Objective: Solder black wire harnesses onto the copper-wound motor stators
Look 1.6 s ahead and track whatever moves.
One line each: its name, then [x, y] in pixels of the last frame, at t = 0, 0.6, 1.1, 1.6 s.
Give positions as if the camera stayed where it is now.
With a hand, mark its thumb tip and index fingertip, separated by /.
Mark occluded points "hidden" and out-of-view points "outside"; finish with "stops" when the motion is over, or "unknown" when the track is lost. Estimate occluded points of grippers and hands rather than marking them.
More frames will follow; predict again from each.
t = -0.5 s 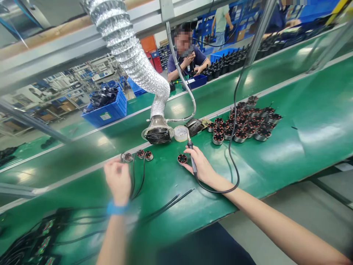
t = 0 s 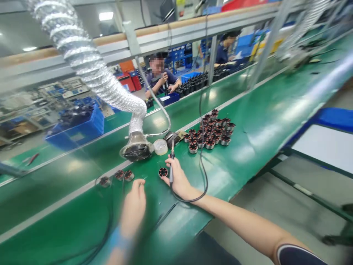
soldering iron with grey handle: [172, 168] [160, 178] stops
copper-wound motor stator: [163, 172] [154, 182] stops
thin silver solder wire: [76, 174] [88, 165] [96, 159] [96, 159]
left hand: [144, 185]/[146, 185] [153, 186]/[150, 195] [148, 170]/[149, 177] [151, 175]/[151, 181]
right hand: [165, 177]/[166, 163] [152, 191]/[153, 173] [153, 186]/[154, 172] [153, 186]/[153, 172]

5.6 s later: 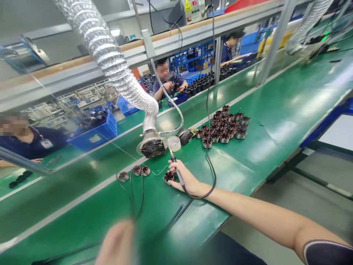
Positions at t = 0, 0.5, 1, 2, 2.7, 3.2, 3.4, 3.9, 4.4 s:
left hand: [138, 223]/[134, 213] [167, 179]/[167, 180] [169, 174]/[167, 177] [160, 172]/[160, 173] [163, 175]/[163, 176] [166, 175]/[167, 182] [169, 174]/[167, 178] [170, 176]/[172, 180] [164, 170]/[167, 173]

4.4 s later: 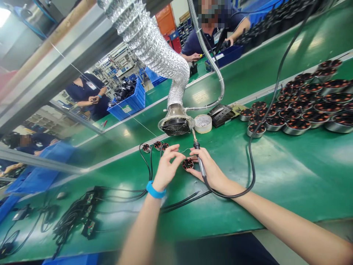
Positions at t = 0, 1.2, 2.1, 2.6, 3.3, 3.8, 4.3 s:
soldering iron with grey handle: [200, 160] [203, 161] [184, 162] [189, 168] [187, 169] [189, 167] [194, 164]
black wire harness: [178, 203] [177, 203] [163, 188] [154, 179] [152, 183] [151, 184] [157, 180]
left hand: [182, 155]/[185, 158] [190, 193]/[193, 194] unknown
right hand: [189, 169]/[190, 156] [189, 167]/[191, 154] [173, 167]/[177, 160] [178, 166]/[177, 163] [175, 169]/[174, 162] [176, 168]/[174, 164] [184, 159]/[178, 153]

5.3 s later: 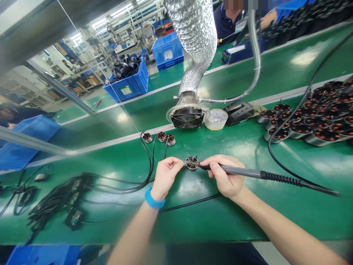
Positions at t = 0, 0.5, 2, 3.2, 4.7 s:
soldering iron with grey handle: [234, 171] [238, 170] [203, 168] [198, 172] [241, 173]
copper-wound motor stator: [192, 163] [192, 163] [189, 165] [183, 165] [184, 166]
right hand: [211, 161]/[202, 166] [213, 161]/[204, 165] [193, 169]/[188, 154] [191, 166]/[183, 157] [215, 164]/[207, 166]

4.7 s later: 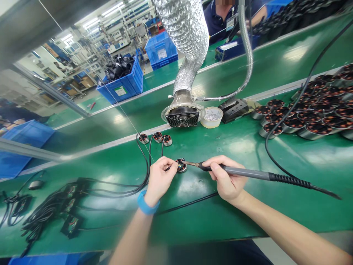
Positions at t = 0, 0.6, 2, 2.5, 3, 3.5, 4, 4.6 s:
soldering iron with grey handle: [237, 171] [204, 174] [193, 172] [202, 165] [236, 172] [231, 172] [236, 170] [198, 167]
right hand: [211, 163]/[203, 166] [192, 164]/[184, 157] [186, 167]/[175, 157] [192, 159]/[184, 150] [210, 162]/[204, 167] [207, 162]/[200, 167] [208, 160]/[201, 163] [188, 168]/[182, 152]

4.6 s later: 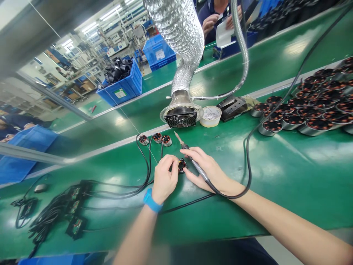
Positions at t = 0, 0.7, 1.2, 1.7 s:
copper-wound motor stator: [181, 166] [182, 165] [190, 159] [188, 160]
left hand: [177, 161]/[181, 165] [176, 160]/[179, 166] [174, 161]/[175, 166] [186, 159]/[182, 164]
right hand: [188, 168]/[181, 152] [184, 171]/[177, 152] [193, 165]/[184, 152] [195, 167]/[184, 155]

